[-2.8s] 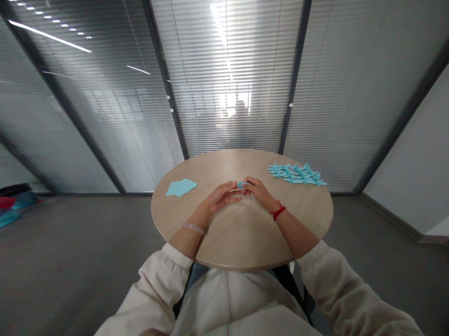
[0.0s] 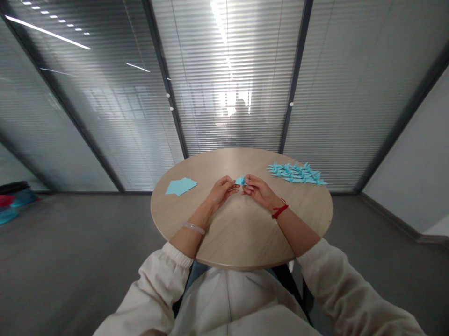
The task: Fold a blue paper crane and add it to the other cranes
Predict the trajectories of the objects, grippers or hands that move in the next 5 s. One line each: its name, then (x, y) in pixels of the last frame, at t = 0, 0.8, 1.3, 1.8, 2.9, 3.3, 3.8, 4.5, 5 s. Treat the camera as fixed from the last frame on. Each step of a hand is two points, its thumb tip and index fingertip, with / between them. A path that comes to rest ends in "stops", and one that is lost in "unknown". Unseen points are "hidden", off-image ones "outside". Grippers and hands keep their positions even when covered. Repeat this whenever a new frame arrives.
blue paper crane: (240, 181) (242, 186) (242, 184) (241, 183) (242, 190) (239, 188) stops
left hand: (236, 182)/(232, 185) (241, 187)/(240, 191) (239, 187)/(238, 192) (235, 183)/(229, 193) (240, 188)/(240, 189) (238, 185)/(237, 185) (236, 186)/(235, 185) (237, 188)/(236, 187) (239, 191)/(238, 188)
right hand: (245, 182)/(247, 184) (243, 184)/(245, 188) (245, 182)/(248, 186) (247, 181)/(251, 186) (242, 186)/(244, 190) (241, 181)/(241, 183) (240, 186)/(238, 185) stops

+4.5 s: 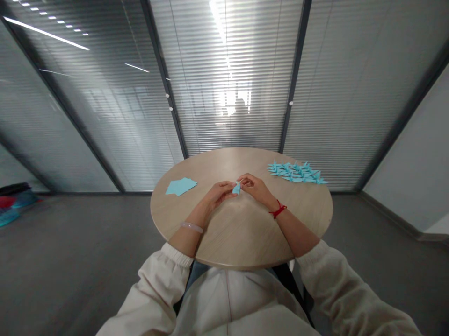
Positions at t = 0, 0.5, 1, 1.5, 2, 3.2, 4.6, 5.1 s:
right hand: (240, 185)/(238, 182) (240, 186)/(237, 184) (239, 188)/(238, 189) (240, 188)/(239, 190) (240, 188)/(240, 189) (238, 187)/(240, 191) (243, 180)/(243, 185) (242, 183)/(243, 187)

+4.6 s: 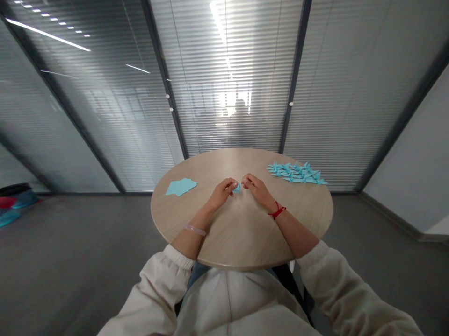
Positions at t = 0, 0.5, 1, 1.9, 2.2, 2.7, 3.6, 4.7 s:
left hand: (239, 184)/(237, 189) (241, 187)/(241, 189) (240, 190)/(241, 183) (240, 185)/(234, 185) (239, 185)/(236, 191) (237, 184)/(236, 190) (239, 188)/(237, 191) (238, 194)/(240, 194)
right hand: (243, 181)/(243, 186) (242, 184)/(243, 188) (243, 180)/(244, 176) (241, 183)/(244, 189) (243, 182)/(245, 186) (244, 182)/(247, 186) (245, 186)/(246, 190) (244, 193)/(243, 195)

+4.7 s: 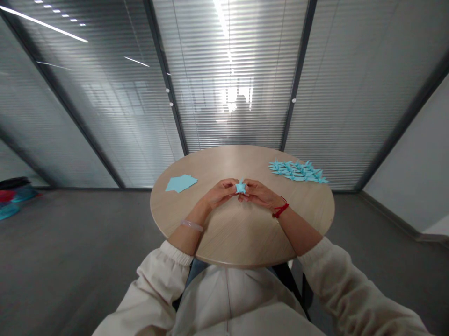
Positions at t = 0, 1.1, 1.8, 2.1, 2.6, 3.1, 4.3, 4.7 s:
blue paper crane: (241, 188) (239, 180) (239, 173) (238, 172) (241, 176) (256, 173) (278, 176) (278, 176)
left hand: (238, 191)/(240, 191) (228, 181)/(228, 186) (234, 177)/(231, 182) (235, 178)/(232, 182) (238, 181)/(236, 185) (236, 181)/(234, 184) (236, 183)/(235, 187) (228, 180)/(231, 181)
right hand: (245, 190)/(243, 192) (249, 185)/(248, 189) (252, 170)/(251, 171) (247, 174)/(250, 173) (245, 178)/(246, 181) (263, 172)/(263, 176) (283, 175)/(286, 177) (265, 174)/(267, 171)

